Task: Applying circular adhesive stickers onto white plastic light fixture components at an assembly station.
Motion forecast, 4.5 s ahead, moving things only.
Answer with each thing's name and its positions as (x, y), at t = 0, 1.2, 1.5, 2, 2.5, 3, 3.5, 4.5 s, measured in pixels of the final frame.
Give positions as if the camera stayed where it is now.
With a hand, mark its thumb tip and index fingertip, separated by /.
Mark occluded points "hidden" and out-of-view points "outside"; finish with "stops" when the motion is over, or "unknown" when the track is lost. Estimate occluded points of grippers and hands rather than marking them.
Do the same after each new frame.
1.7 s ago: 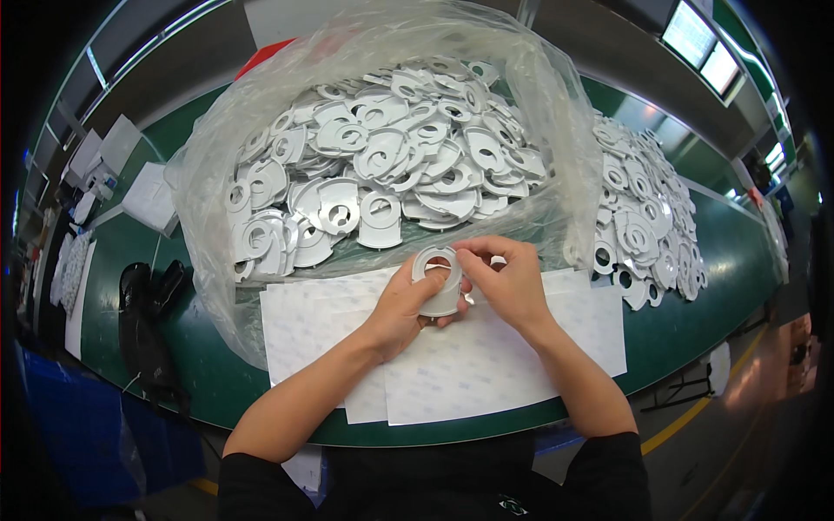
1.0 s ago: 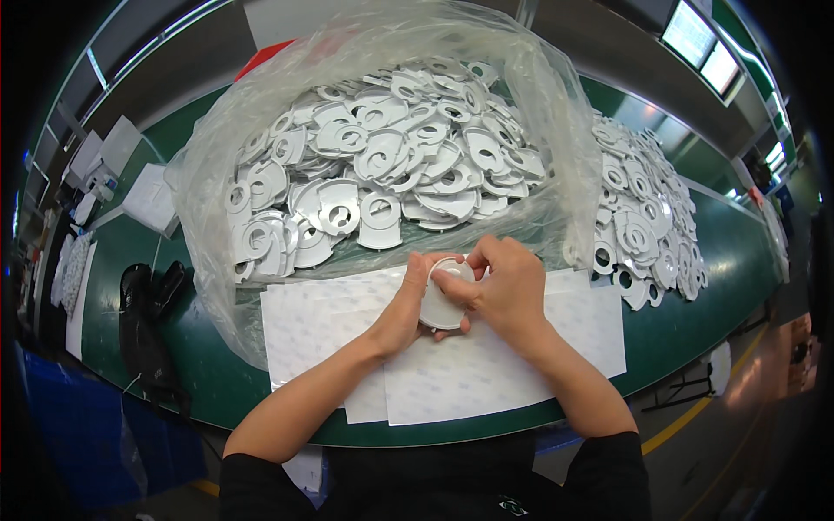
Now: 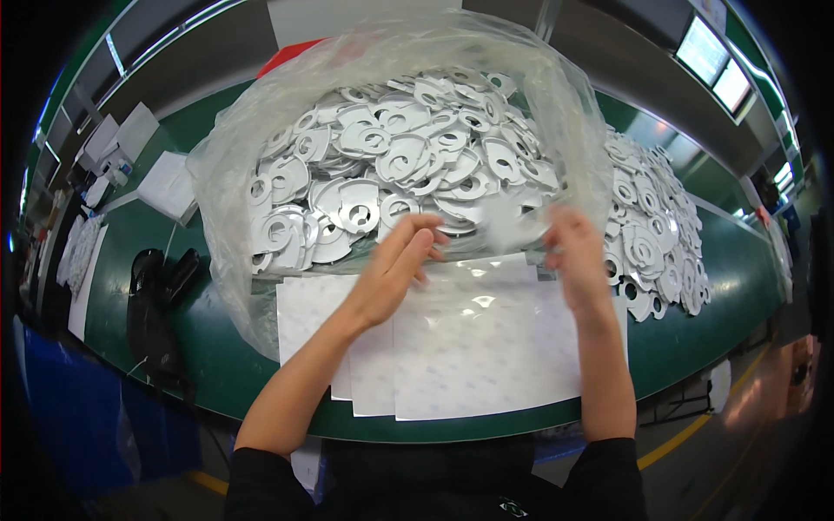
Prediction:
white plastic fixture plate with round hole: (396, 215) (445, 275) (450, 274) (447, 277) (447, 277) (448, 279) (448, 280) (458, 294)
left hand: (427, 233)/(441, 228) (413, 239)/(456, 261) (421, 241)/(471, 259) (415, 243)/(469, 263) (416, 243)/(466, 265) (419, 243)/(467, 270) (451, 270)/(460, 272) (463, 278)/(472, 270)
right hand: (559, 212)/(550, 221) (425, 401)/(418, 389) (438, 417)/(430, 411) (470, 263)/(477, 258) (468, 263)/(476, 260) (467, 264)/(477, 263) (466, 269)/(477, 264) (475, 266)/(476, 268)

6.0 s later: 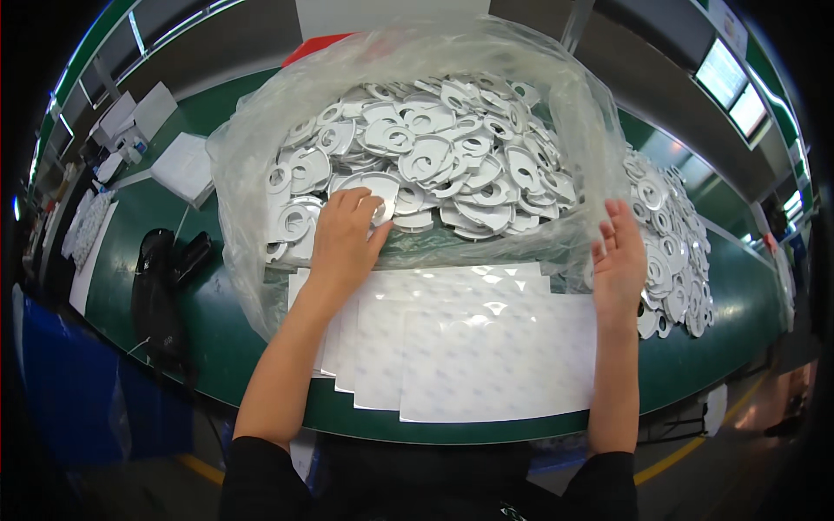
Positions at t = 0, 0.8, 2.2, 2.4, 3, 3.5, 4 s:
white plastic fixture plate with round hole: (374, 197) (386, 238) (455, 286) stops
glossy white sticker backing sheet: (511, 361) (524, 369) stops
left hand: (386, 223)/(381, 203) (377, 201)/(386, 218) (424, 242)/(481, 271) (426, 242)/(482, 275) unknown
right hand: (629, 217)/(621, 204) (449, 351)/(441, 317) (485, 273)/(494, 253) (477, 274)/(484, 257) unknown

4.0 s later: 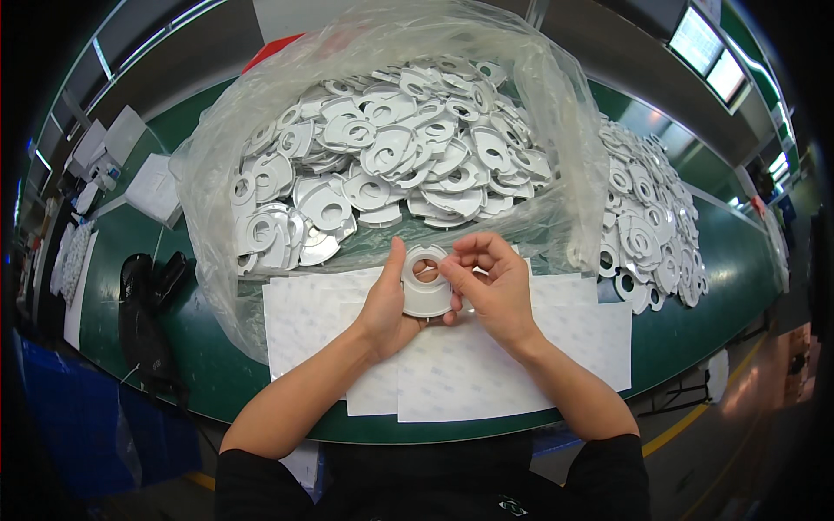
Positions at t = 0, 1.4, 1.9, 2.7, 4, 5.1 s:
white plastic fixture plate with round hole: (426, 281) (431, 286) (439, 294) (436, 296) hidden hidden
ring-shaped adhesive sticker: (425, 270) (430, 272) (440, 278) (441, 282) hidden hidden
glossy white sticker backing sheet: (511, 363) (511, 363) (511, 363) (511, 363) (514, 341) (587, 391)
left hand: (394, 236)/(454, 262) (440, 276)/(453, 263) (452, 278)/(460, 257) (396, 233)/(456, 256) outside outside/(422, 482)
right hand: (447, 266)/(453, 250) (464, 263)/(459, 243) (457, 265)/(463, 277) (454, 290)/(470, 281) (617, 358)/(632, 343) (689, 385)/(693, 366)

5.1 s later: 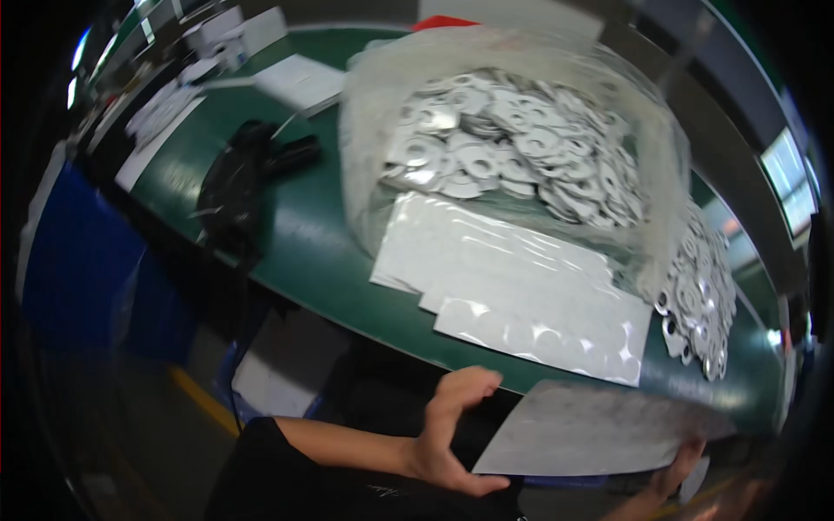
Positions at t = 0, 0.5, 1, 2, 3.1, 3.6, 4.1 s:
glossy white sticker backing sheet: (599, 430) (457, 423) (303, 373) hidden hidden hidden hidden
stack of white sticker sheets: (508, 287) (508, 287) (508, 287) (508, 287) (520, 267) (512, 266) (512, 266)
left hand: (505, 486)/(503, 411) (361, 376)/(379, 373) (272, 375)/(273, 372) (421, 359)/(423, 343) (442, 295)/(434, 204) (460, 141)/(445, 112) (461, 92)/(431, 94)
right hand: (689, 451)/(697, 437) (699, 466)/(698, 426) (675, 462)/(679, 421) outside (588, 342)/(616, 308) (619, 251)/(629, 231) (625, 162)/(637, 171)

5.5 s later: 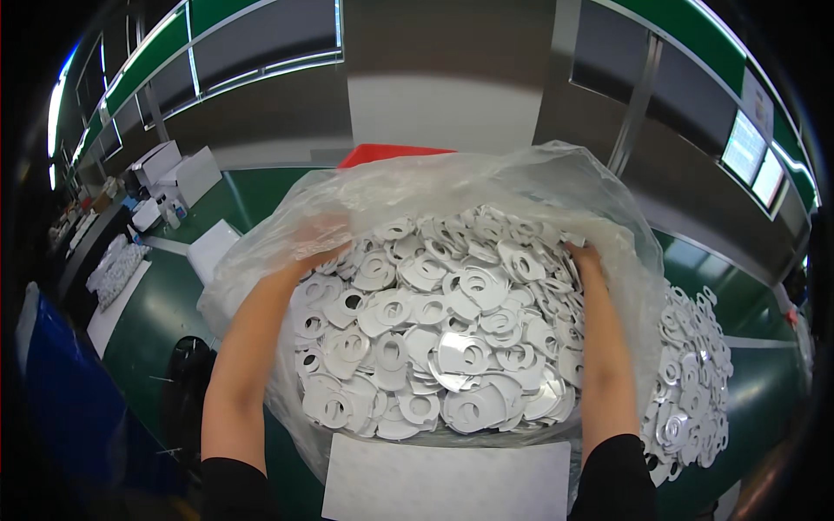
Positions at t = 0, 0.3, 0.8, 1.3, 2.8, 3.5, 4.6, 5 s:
large clear plastic bag of white parts: (437, 313) (436, 315) (442, 315) (446, 315) (445, 318) (451, 311) (461, 317) (466, 319)
left hand: (350, 229)/(346, 226) (326, 234)/(323, 228) (352, 222)/(355, 221) (425, 248)/(427, 241) (407, 207)/(398, 183) (421, 269)/(418, 262) (440, 219)/(445, 207) (448, 273)/(455, 243)
right hand: (566, 246)/(579, 245) (565, 235)/(570, 233) (539, 223)/(542, 223) (495, 258)/(483, 250) (453, 226)/(449, 216) (476, 269)/(459, 248) (508, 238)/(501, 232) (501, 267)/(497, 246)

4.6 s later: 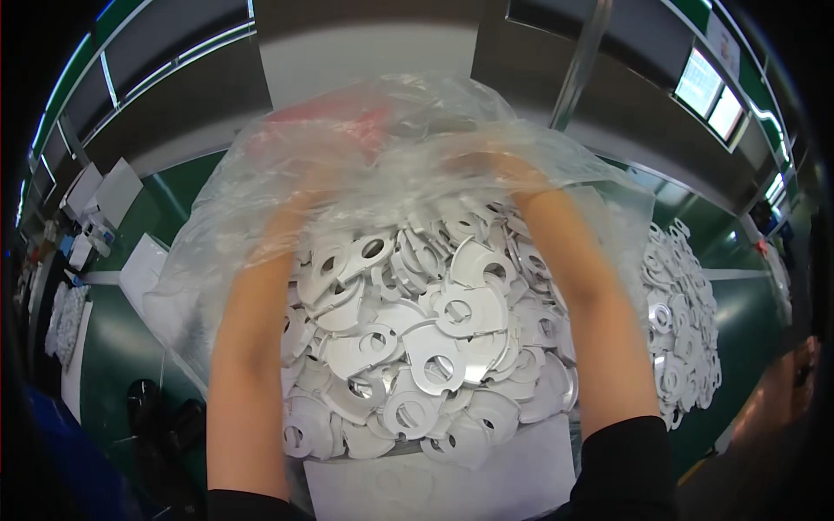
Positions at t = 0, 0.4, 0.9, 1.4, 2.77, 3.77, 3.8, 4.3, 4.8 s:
white plastic fixture plate with round hole: hidden hidden hidden hidden hidden (580, 397) (583, 400) (529, 476) (511, 464)
large clear plastic bag of white parts: (414, 287) (420, 296) (436, 344) (444, 334) (486, 366) (511, 387) stops
left hand: (369, 177)/(375, 161) (387, 243)/(391, 203) (426, 510)/(451, 465) (383, 398)/(409, 369) (532, 394)/(531, 383) (559, 405)/(553, 409) (561, 410)/(556, 416) (545, 470)/(537, 436) (473, 423)/(526, 417)
right hand: (454, 185)/(445, 179) (453, 223)/(444, 198) (501, 443)/(489, 413) (428, 407)/(422, 364) (578, 395)/(579, 391) (552, 445)/(562, 421) (553, 445)/(563, 421) (549, 447)/(561, 420) (552, 447)/(562, 433)

